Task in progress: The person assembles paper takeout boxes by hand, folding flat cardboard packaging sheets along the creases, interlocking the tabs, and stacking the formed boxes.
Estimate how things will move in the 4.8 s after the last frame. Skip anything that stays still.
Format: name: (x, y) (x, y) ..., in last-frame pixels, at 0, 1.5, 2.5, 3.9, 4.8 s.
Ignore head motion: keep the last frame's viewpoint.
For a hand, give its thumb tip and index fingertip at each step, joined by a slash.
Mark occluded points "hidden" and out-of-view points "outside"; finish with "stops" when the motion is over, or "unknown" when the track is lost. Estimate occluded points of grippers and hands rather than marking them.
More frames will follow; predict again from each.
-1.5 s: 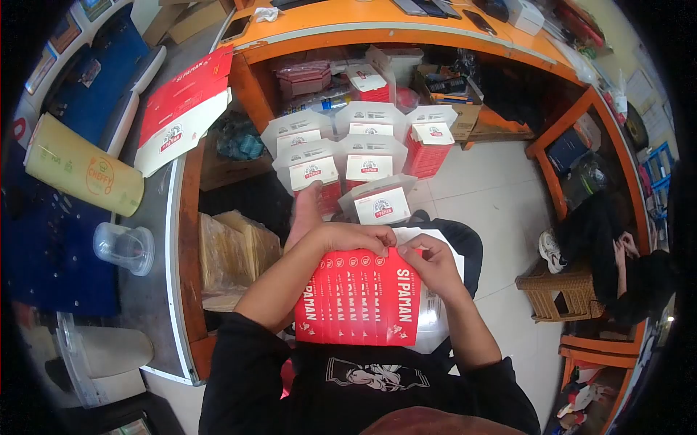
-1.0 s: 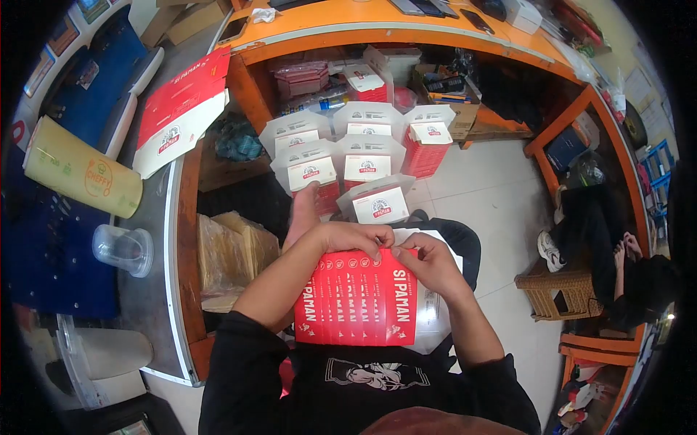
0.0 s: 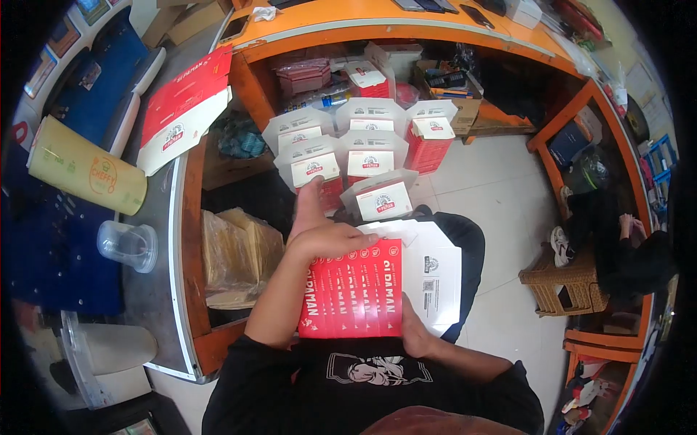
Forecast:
stack of nested red takeout boxes: (359, 289) (360, 295) (357, 290) (364, 310) (364, 310)
red and white takeout box sheet: (185, 109) (185, 109) (185, 109) (180, 102) (194, 86)
left hand: (367, 237)/(353, 215) (334, 268)/(331, 254) (381, 254)/(363, 249) (225, 104)/(201, 98) (188, 92)/(182, 95)
right hand: (403, 320)/(383, 292) (400, 226)/(373, 232) (388, 238)/(389, 235) (453, 210)/(450, 200) (472, 207)/(462, 206)

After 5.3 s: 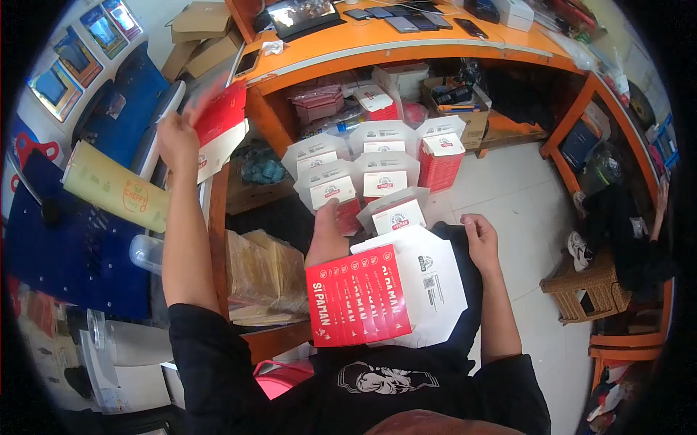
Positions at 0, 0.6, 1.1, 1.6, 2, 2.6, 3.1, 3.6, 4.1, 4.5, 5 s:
red and white takeout box sheet: (202, 98) (338, 132) (471, 166) (503, 156) (505, 170) (525, 175) (493, 130) (524, 195) (512, 208) (487, 218) (458, 253)
left hand: (183, 117)/(181, 124) (279, 89)/(278, 104) (402, 197)/(347, 119) (460, 190)/(467, 177) (449, 170)/(414, 124) (460, 233)/(477, 193) (442, 205)/(465, 203) (462, 260)/(475, 241) (476, 278)/(480, 277) (477, 282)/(487, 274) (477, 295)/(487, 288)
right hand: (467, 219)/(463, 218) (435, 211)/(457, 182) (516, 251)/(536, 228) (542, 183)/(566, 171) (531, 215)/(536, 184) (562, 207)/(558, 178) (503, 231)/(507, 188) (490, 227)/(492, 204) (523, 244)/(536, 216) (503, 264)/(514, 245) (495, 285)/(480, 258)

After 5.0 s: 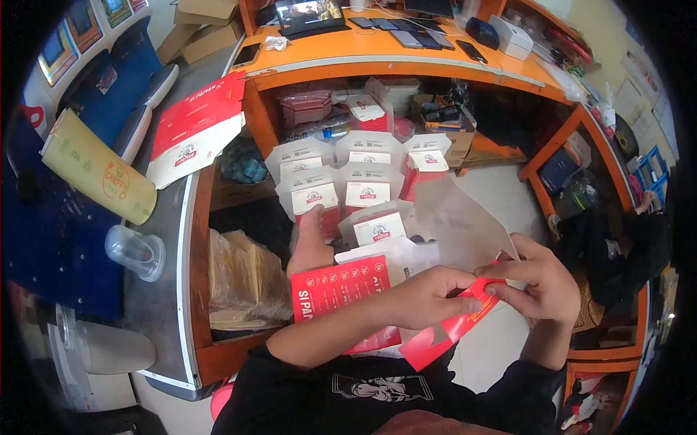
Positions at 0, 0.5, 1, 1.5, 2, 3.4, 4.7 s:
red and white takeout box sheet: (463, 266) (468, 264) (473, 255) (455, 200) (432, 194) (455, 243) (459, 248)
left hand: (481, 306)/(487, 300) (482, 278)/(499, 262) (480, 228)/(492, 224) (463, 196)/(471, 187) (468, 210)/(468, 219) (481, 238)/(495, 221) (438, 264)/(443, 255)
right hand: (496, 297)/(486, 272) (471, 304)/(489, 253) (475, 283)/(518, 236) (460, 280)/(483, 262) (464, 264)/(475, 255) (458, 315)/(516, 225) (507, 265)/(514, 256)

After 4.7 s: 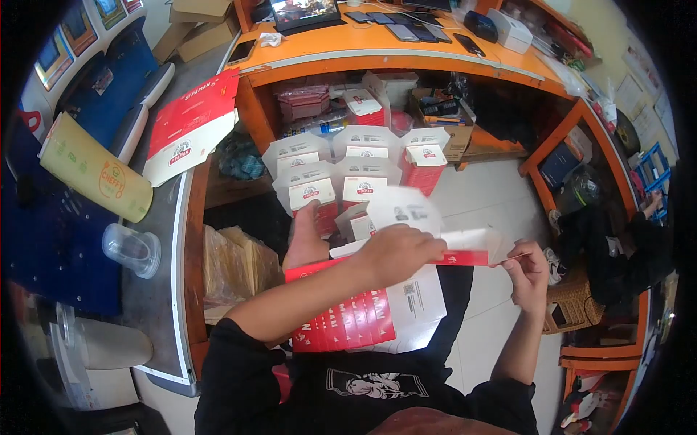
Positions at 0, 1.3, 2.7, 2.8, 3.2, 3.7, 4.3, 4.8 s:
red and white takeout box sheet: (452, 244) (442, 265) (451, 181) (445, 190) (439, 206) (444, 182) (447, 187) (447, 172)
left hand: (431, 260)/(436, 251) (441, 269)/(438, 264) (451, 194)/(458, 183) (450, 194)/(455, 181) (431, 164)/(437, 147) (439, 149)/(443, 131) (446, 155)/(447, 138) (477, 222)/(481, 192)
right hand: (503, 262)/(510, 253) (460, 274)/(466, 257) (445, 248)/(472, 222) (435, 252)/(465, 220) (448, 253)/(465, 250) (448, 244)/(472, 221) (459, 241)/(469, 227) (467, 237)/(475, 230)

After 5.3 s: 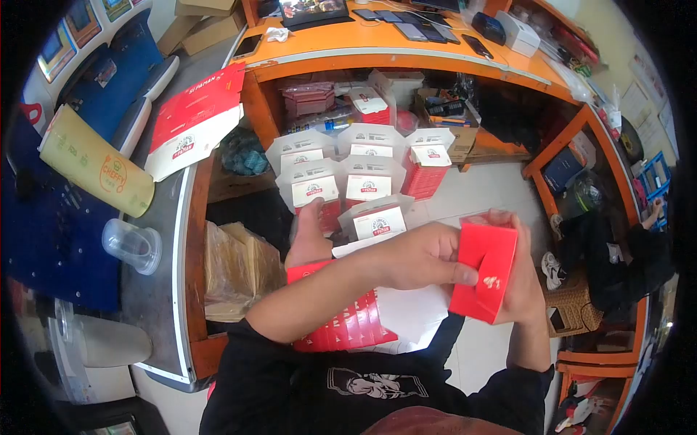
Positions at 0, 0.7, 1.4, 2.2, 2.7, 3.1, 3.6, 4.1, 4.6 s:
stack of nested red takeout boxes: (357, 320) (357, 320) (357, 320) (357, 320) (357, 320) (357, 320) (357, 320) (357, 320) (347, 296)
red and white takeout box sheet: (477, 274) (461, 292) (458, 265) (464, 276) (444, 231) (455, 216) (434, 213) (457, 256) (416, 285)
left hand: (475, 280)/(490, 264) (455, 303)/(476, 292) (427, 235)/(439, 221) (437, 231)/(458, 199) (412, 192)/(421, 179) (396, 227)/(397, 172) (428, 225)/(392, 154) (385, 249)/(381, 211) (376, 269)/(385, 257)
right hand: (461, 303)/(505, 215) (464, 323)/(495, 238) (472, 328)/(490, 237) (500, 268)/(458, 262) (483, 253)/(486, 225) (491, 246)/(470, 234) (472, 267)/(467, 258) (447, 309)/(444, 304) (418, 331)/(411, 325)

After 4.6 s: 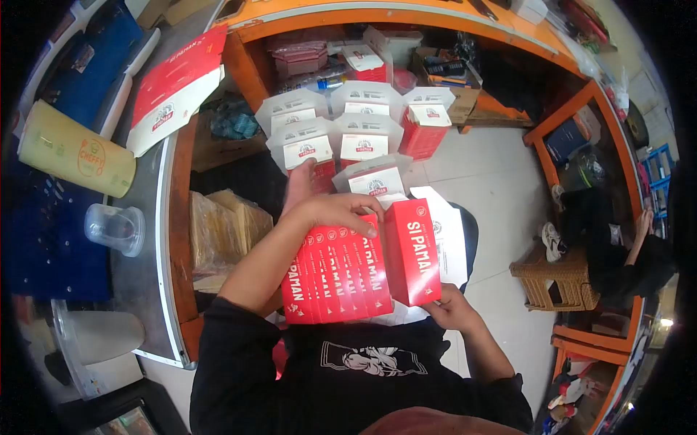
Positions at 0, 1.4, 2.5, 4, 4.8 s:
red and white takeout box sheet: (416, 252) (397, 268) (398, 278) (383, 276) (383, 272)
left hand: (372, 236)/(382, 222) (375, 236)/(381, 221) (380, 246)/(387, 232) (383, 227)/(360, 232) (285, 208)/(278, 203)
right hand: (418, 303)/(410, 297) (393, 240)/(392, 225) (393, 247)/(389, 243) (410, 283)/(387, 259) (411, 225)/(402, 203)

